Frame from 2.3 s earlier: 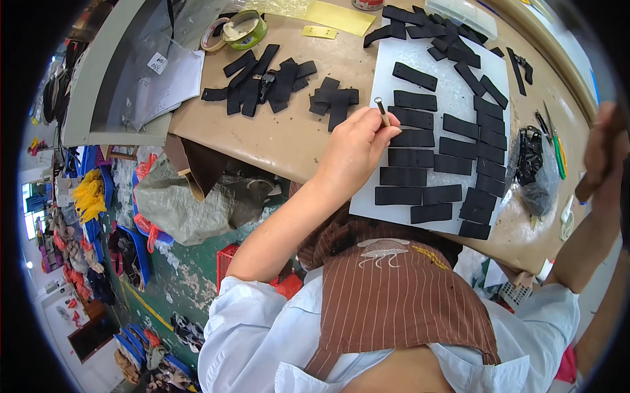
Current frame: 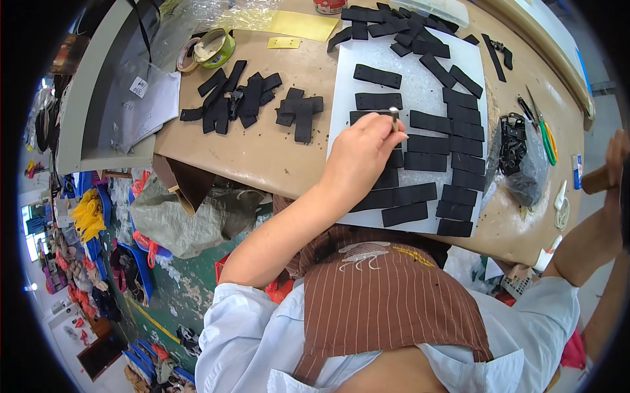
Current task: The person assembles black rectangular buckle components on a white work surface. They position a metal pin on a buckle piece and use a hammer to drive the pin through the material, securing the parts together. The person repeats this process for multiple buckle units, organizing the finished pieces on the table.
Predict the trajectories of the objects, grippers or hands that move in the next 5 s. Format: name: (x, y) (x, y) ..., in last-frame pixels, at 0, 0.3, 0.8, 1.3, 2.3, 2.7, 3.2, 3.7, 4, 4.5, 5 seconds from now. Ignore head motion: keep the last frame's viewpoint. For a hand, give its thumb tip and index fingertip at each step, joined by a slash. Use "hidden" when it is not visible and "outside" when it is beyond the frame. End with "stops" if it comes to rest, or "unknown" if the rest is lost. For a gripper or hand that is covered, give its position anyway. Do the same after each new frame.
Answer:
hammer with wooden handle: (602, 178) (559, 79) (459, 143) (491, 130) (581, 197) (547, 105) (546, 130) (588, 201) (549, 123) (589, 203) (494, 162)
metal hole punch pin: (395, 119) (365, 94) (341, 138) (336, 134) (356, 142) (365, 117) (377, 123) (387, 124) (368, 115) (398, 135) (316, 152)
left hand: (401, 133)/(390, 133) (383, 111)/(380, 117) (352, 151)/(356, 138) (349, 146)/(354, 143) (361, 155)/(359, 153) (381, 138)/(380, 139) (389, 139)/(388, 139) (394, 142)/(391, 138) (391, 137)/(381, 139) (403, 150)/(398, 145) (339, 165)/(345, 156)

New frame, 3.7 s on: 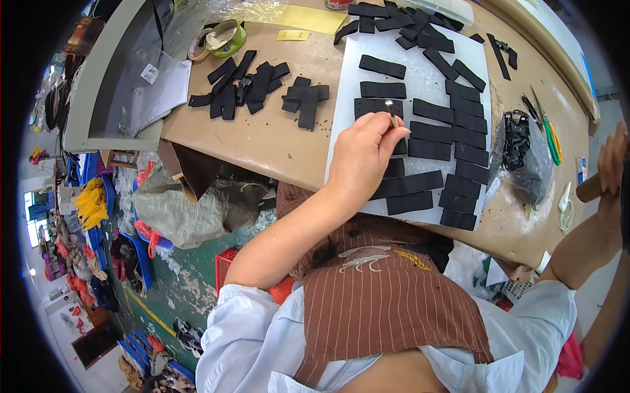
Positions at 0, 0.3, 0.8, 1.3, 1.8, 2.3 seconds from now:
hammer with wooden handle: (594, 188) (551, 108) (595, 192) (498, 150) (472, 149) (568, 80)
metal hole punch pin: (392, 113) (374, 104) (403, 124) (320, 134) (347, 145) (362, 151)
left hand: (398, 131)/(396, 128) (395, 126)/(385, 128) (407, 139)/(402, 134) (342, 147)/(349, 140) (359, 158)/(361, 153) (361, 163)/(359, 158)

